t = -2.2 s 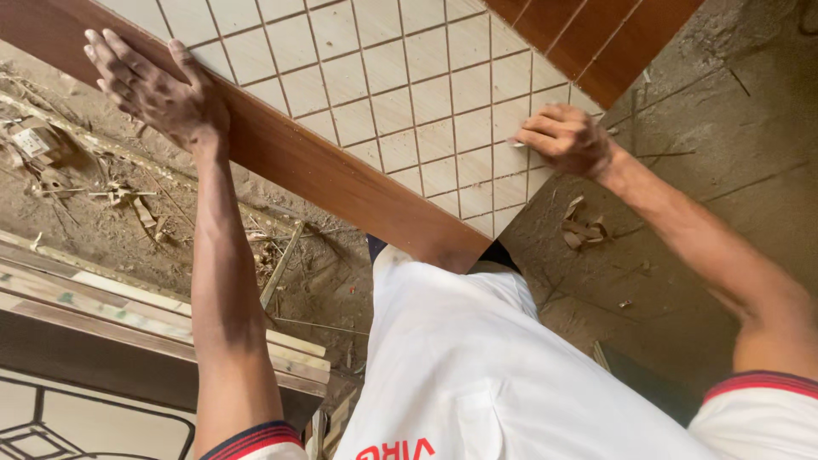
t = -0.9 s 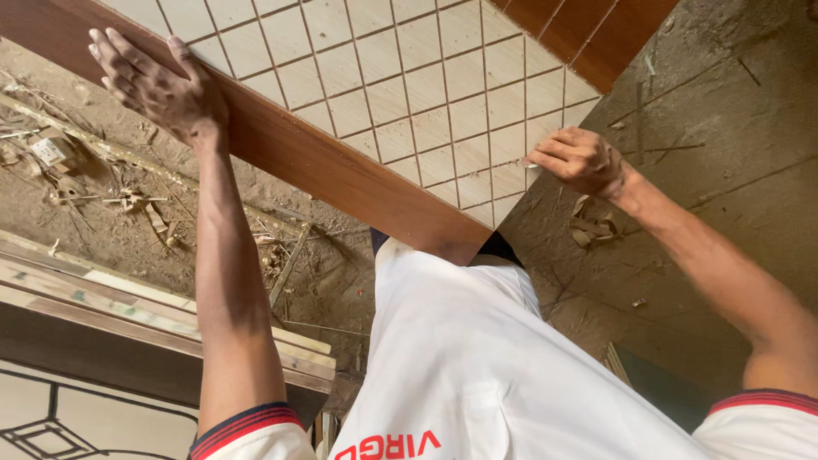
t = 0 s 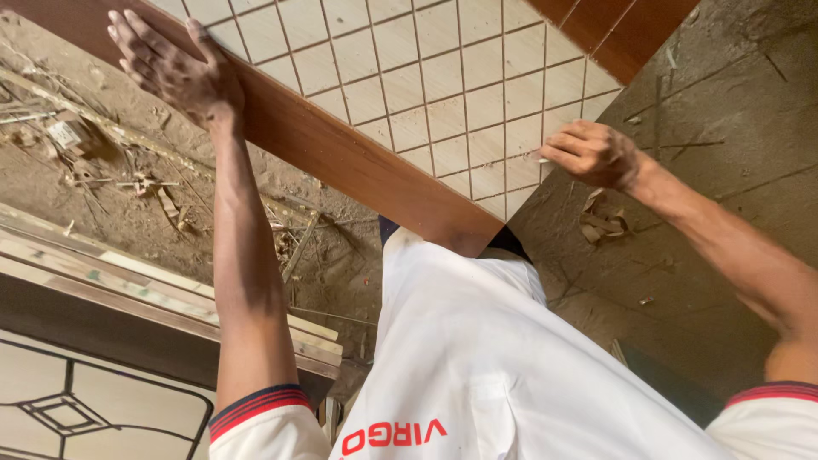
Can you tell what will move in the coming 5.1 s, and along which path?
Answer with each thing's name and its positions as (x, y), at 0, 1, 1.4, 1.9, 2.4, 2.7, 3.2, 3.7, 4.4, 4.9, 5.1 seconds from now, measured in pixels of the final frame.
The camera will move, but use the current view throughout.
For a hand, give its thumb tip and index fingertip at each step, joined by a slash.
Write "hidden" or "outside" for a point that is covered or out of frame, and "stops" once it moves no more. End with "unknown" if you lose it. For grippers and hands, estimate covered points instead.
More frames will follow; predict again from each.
small thin metal scraping tool: (543, 160) (472, 175) (478, 175) (510, 166) (547, 153) (552, 185) (533, 195) (505, 204) (509, 200) (508, 199) (480, 203)
left hand: (183, 12)/(116, 5) (188, 12)/(118, 11) (201, 22)/(132, 22) (200, 25)/(140, 24) (173, 9)/(109, 1) (176, 13)/(110, 7) (186, 4)/(103, 5) (189, 24)/(120, 17) (179, 9)/(112, 1) (184, 16)/(112, 3) (193, 17)/(121, 3)
right hand: (536, 155)/(535, 150) (475, 169)/(475, 165) (479, 169)/(477, 164) (505, 159)/(501, 156) (545, 147)/(541, 145) (565, 183)/(556, 180) (533, 192)/(527, 191) (504, 199)/(500, 196) (506, 196)/(496, 194) (507, 192)/(499, 191) (486, 199)/(482, 196)

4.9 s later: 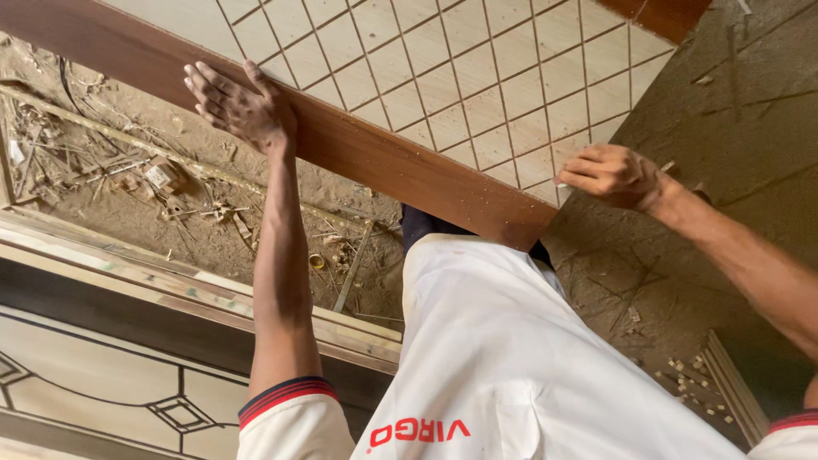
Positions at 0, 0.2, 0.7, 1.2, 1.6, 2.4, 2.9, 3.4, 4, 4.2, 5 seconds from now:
small thin metal scraping tool: (562, 184) (533, 191) (672, 64) (672, 56) (625, 35) (613, 29) (591, 14) outside outside outside outside
left hand: (244, 58)/(188, 59) (251, 57)/(195, 57) (261, 65)/(205, 61) (253, 74)/(198, 69) (256, 78)/(204, 74) (250, 75)/(199, 70) (262, 78)/(209, 72) (217, 62)/(180, 56) outside outside outside
right hand: (560, 177)/(551, 177) (539, 187)/(534, 184) (669, 79)/(677, 76) (671, 55)/(677, 54) (625, 35)/(630, 29) (600, 21)/(603, 17) (590, 10)/(591, 6) outside outside outside outside

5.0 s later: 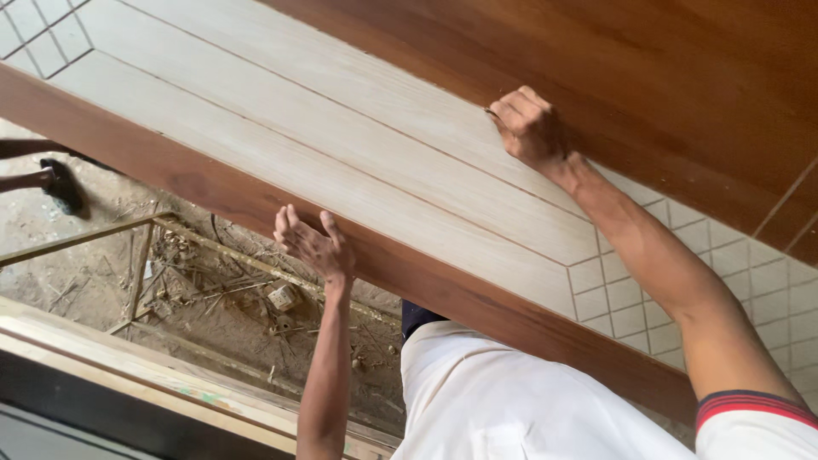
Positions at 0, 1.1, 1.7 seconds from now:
small thin metal scraping tool: (491, 114) (573, 157) (339, 41)
left hand: (324, 212)/(294, 207) (267, 173)/(229, 169) (162, 148)/(131, 145)
right hand: (492, 112)/(494, 109) (573, 152)/(571, 150) (341, 38)/(341, 38)

